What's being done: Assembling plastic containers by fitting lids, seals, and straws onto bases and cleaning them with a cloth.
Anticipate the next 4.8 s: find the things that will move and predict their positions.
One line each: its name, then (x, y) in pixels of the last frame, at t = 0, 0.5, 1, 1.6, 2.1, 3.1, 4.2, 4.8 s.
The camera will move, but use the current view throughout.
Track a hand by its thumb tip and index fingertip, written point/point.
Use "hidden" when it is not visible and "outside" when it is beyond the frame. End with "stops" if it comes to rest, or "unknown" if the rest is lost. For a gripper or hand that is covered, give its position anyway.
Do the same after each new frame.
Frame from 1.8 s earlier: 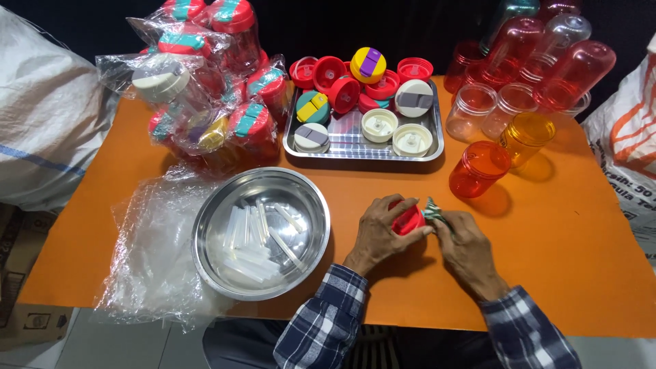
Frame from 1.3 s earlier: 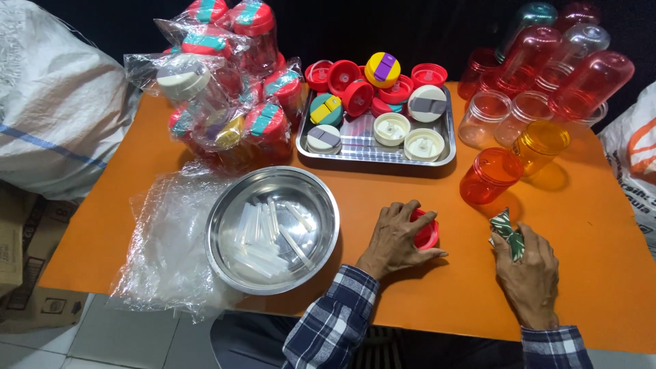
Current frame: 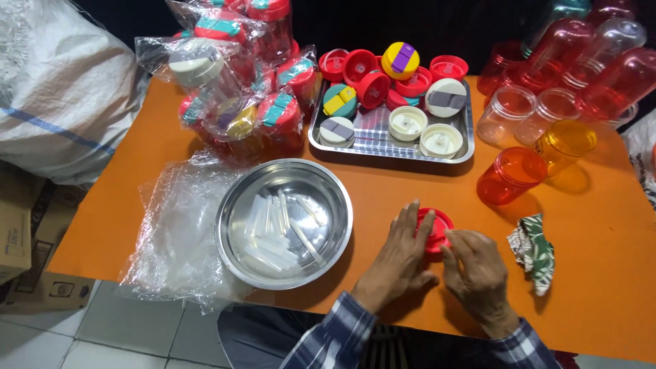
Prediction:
red lid with teal flip tabs: (434, 230) (425, 233) (425, 233) (425, 233) (425, 233) (413, 197) stops
translucent plastic straw: (306, 243) hidden hidden (330, 188) (404, 184) (430, 181) (429, 186) (428, 188)
left hand: (436, 279)/(431, 212) (307, 251)/(307, 243) (298, 254)/(295, 231) (343, 193)/(336, 175) (408, 188)/(396, 172) (427, 217)/(403, 176) (413, 204)/(413, 195) (415, 204)/(414, 197)
right hand: (443, 246)/(447, 232) (311, 227)/(306, 214) (305, 217)/(307, 211) (339, 199)/(333, 192) (402, 203)/(394, 195) (418, 187)/(421, 180) (416, 193)/(415, 185) (418, 195)/(415, 187)

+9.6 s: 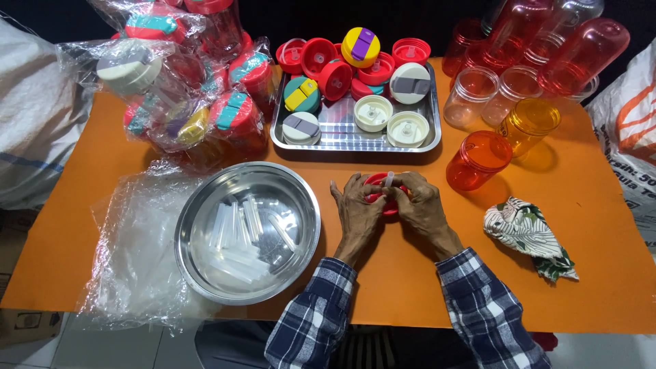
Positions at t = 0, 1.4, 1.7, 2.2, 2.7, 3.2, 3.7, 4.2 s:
red lid with teal flip tabs: (383, 194) (383, 193) (384, 193) (384, 193) (385, 196) (381, 194) (368, 193) (365, 189)
green and white leaf-print cloth: (528, 237) (528, 237) (528, 237) (528, 237) (528, 237) (526, 229) (410, 236) (386, 169)
translucent plastic straw: (388, 181) (390, 184) (389, 183) (390, 182) (390, 187) (383, 176) (374, 167) hidden
left hand: (387, 197)/(385, 192) (389, 195)/(385, 188) (390, 195)/(387, 190) (388, 192)/(385, 191) (396, 221)/(373, 173) (396, 212)/(370, 172) (358, 186)/(363, 170) (360, 179)/(357, 176)
right hand: (386, 188)/(384, 182) (384, 191)/(384, 181) (384, 190)/(384, 183) (383, 190)/(383, 184) (394, 195)/(402, 178) (494, 247)/(531, 226) (432, 253)/(419, 235) (397, 184)/(376, 171)

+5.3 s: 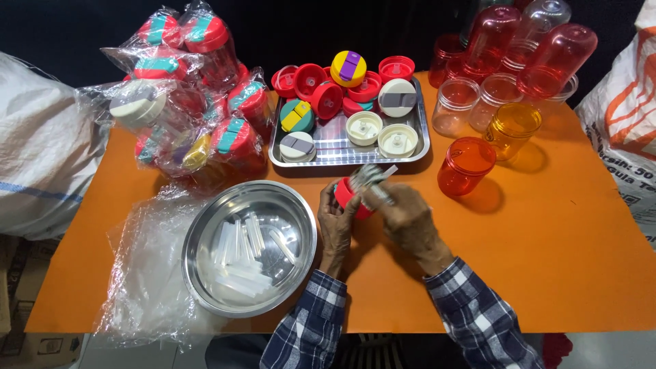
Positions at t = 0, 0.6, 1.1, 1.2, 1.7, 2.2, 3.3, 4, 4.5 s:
red lid with teal flip tabs: (353, 198) (358, 201) (364, 199) (358, 197) (361, 202) (365, 204) (352, 206) (346, 195) (356, 164)
green and white leaf-print cloth: (371, 184) (390, 187) (397, 203) (390, 206) (363, 188) (390, 176) (498, 245) stops
translucent plastic straw: (381, 177) (372, 182) (380, 179) (376, 178) (379, 172) (377, 194) (370, 193) (374, 192) (387, 184)
red-orange transparent container: (465, 167) (465, 167) (465, 167) (465, 167) (465, 167) (465, 167) (465, 167) (413, 181) (389, 192)
left hand: (362, 198)/(341, 179) (332, 190)/(355, 189) (375, 203)/(348, 182) (372, 202)/(343, 182) (356, 195)/(346, 184) (352, 193)/(361, 189) (326, 190)/(353, 192) (324, 189)/(334, 178) (379, 171)/(351, 129)
right hand: (380, 201)/(362, 189) (388, 184)/(383, 191) (397, 177)/(395, 198) (384, 184)/(386, 202) (386, 199)/(370, 185) (410, 180)/(405, 162) (464, 208)/(507, 162) (391, 199)/(430, 149) (370, 214)/(408, 160)

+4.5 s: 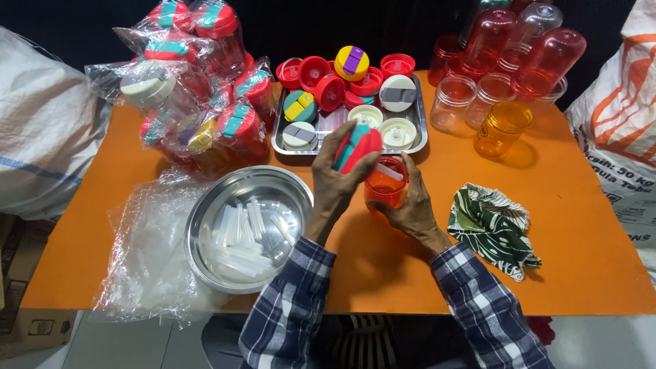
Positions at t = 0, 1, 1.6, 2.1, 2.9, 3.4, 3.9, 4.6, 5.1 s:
red lid with teal flip tabs: (357, 151) (392, 171) (384, 172) (382, 171) (376, 173) (383, 167) (380, 172) stops
red-orange transparent container: (385, 184) (393, 194) (384, 194) (376, 195) stops
left hand: (380, 157)/(353, 117) (410, 197)/(393, 136) (404, 202)/(368, 135) (400, 204)/(366, 151) (396, 196)/(366, 158) stops
right hand: (367, 204)/(405, 152) (379, 202)/(407, 154) (388, 205)/(406, 150) (397, 189)/(406, 143) (373, 193)/(367, 148) (385, 191)/(369, 145) (377, 196)/(372, 148) (382, 193)/(374, 154) (361, 186)/(383, 145)

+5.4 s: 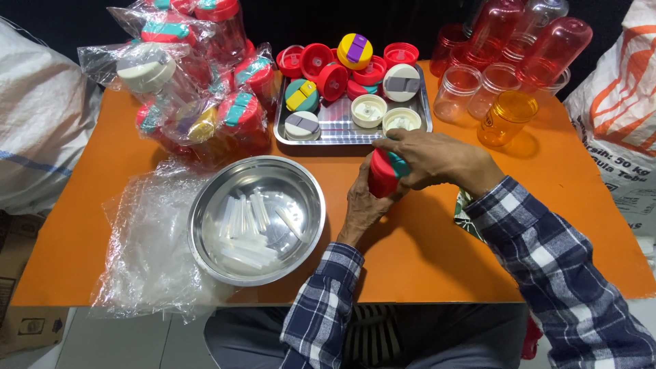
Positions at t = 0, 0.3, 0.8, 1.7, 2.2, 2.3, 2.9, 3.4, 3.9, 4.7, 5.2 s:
right hand: (397, 192)/(376, 145) (372, 181)/(399, 141) (402, 183)/(376, 145) (403, 188)/(376, 146) (368, 174)/(409, 150) (377, 183)/(387, 135) (391, 194)/(377, 133) (381, 191)/(385, 127) (390, 190)/(388, 128) (393, 196)/(407, 139) (392, 195)/(406, 145)

